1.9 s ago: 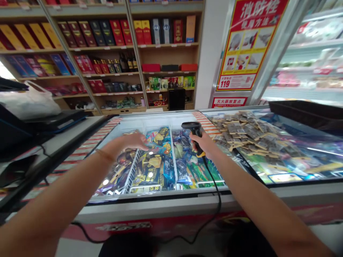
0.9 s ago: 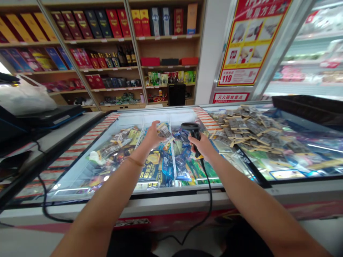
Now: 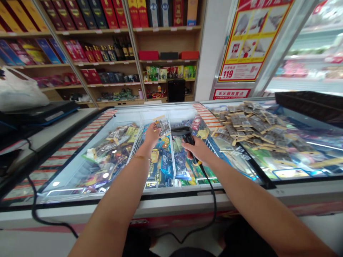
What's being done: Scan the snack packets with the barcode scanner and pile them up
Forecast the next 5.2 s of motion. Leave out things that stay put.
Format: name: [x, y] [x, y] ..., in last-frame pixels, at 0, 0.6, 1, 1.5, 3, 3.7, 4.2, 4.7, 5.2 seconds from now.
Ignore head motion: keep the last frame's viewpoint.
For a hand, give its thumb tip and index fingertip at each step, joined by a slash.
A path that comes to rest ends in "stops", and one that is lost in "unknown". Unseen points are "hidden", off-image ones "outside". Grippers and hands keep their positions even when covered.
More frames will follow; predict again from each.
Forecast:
black and yellow barcode scanner: [187, 140] [191, 136] [257, 122] [287, 123] [193, 137] [188, 139] [188, 140] [200, 131] [298, 119]
small tan and clear snack packet: [162, 126] [160, 124] [202, 117] [237, 112] hidden hidden hidden hidden hidden
small tan and clear snack packet: hidden hidden hidden hidden [152, 133] [162, 124] [163, 125] [167, 122] [238, 104]
left hand: [161, 130]/[161, 125] [161, 130]/[159, 126] [203, 115]/[195, 112] [237, 110]/[229, 102] [157, 126]/[153, 128] [167, 126]/[161, 125] [166, 127]/[161, 124] [169, 124]/[167, 123] [239, 105]/[236, 104]
right hand: [180, 144]/[184, 143] [184, 138]/[189, 137] [245, 121]/[250, 122] [272, 121]/[279, 122] [186, 138]/[188, 137] [181, 143]/[185, 142] [181, 144]/[185, 143] [193, 132]/[196, 131] [282, 114]/[288, 118]

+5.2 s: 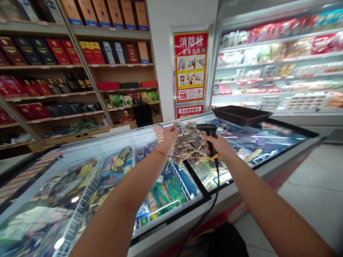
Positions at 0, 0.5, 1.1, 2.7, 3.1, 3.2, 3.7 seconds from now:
black and yellow barcode scanner: [211, 138] [193, 141] [140, 164] [137, 172] [137, 172] [137, 172] [144, 163]
right hand: [201, 136]/[206, 137] [185, 141]/[191, 143] [133, 166]/[138, 164] [129, 178]/[137, 174] [129, 179]/[136, 175] [129, 177]/[136, 174] [136, 165]/[142, 164]

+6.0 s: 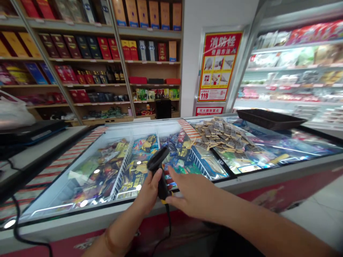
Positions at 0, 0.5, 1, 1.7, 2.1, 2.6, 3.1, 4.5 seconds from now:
black and yellow barcode scanner: [159, 170] [141, 168] [135, 156] [139, 149] [140, 149] [142, 149] [149, 152] [85, 151]
small tan and clear snack packet: hidden hidden hidden [169, 143] [167, 143] [159, 131] [161, 131] [125, 140]
left hand: [161, 167]/[163, 166] [151, 167]/[145, 168] [147, 155]/[141, 158] [148, 151]/[144, 152] [147, 152]/[144, 153] [150, 153]/[145, 155] [154, 158]/[150, 159] [98, 148]/[92, 152]

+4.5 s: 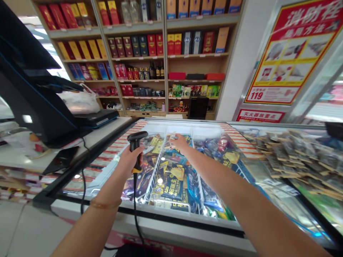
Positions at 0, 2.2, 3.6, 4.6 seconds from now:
black and yellow barcode scanner: [136, 146] [188, 151] [184, 149] [146, 141]
small tan and clear snack packet: [170, 141] [175, 135] stops
left hand: [147, 146]/[140, 148] [198, 157]/[190, 155] [193, 152]/[185, 154] [157, 141]/[151, 142]

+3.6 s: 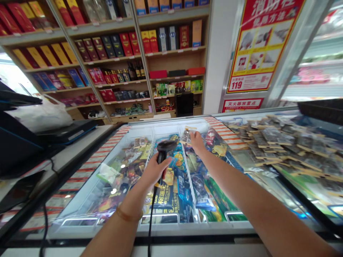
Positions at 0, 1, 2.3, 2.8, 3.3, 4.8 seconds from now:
black and yellow barcode scanner: [163, 155] [121, 153] [171, 156] [176, 157] [177, 158] [133, 149]
small tan and clear snack packet: [188, 136] hidden [141, 142] stops
small tan and clear snack packet: hidden hidden [216, 129] [195, 138] [197, 137] hidden
left hand: [173, 157]/[166, 160] [132, 151]/[128, 153] [182, 160]/[174, 160] [186, 164]/[179, 163] [187, 166]/[180, 163] [143, 145]/[138, 150]
right hand: [190, 132]/[190, 134] [153, 140]/[153, 141] [209, 122]/[209, 124] [188, 134]/[188, 133] [187, 135]/[189, 132] unknown

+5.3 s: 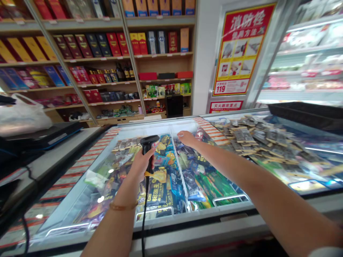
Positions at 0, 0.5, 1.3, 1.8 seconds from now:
black and yellow barcode scanner: [148, 149] [166, 154] [167, 155] [169, 155]
left hand: [158, 148]/[152, 154] [176, 157]/[168, 161] [177, 160]/[171, 160] [179, 161]/[171, 161]
right hand: [179, 137]/[176, 137] [236, 134]/[242, 129] [215, 139]/[222, 134] [214, 151]/[219, 144]

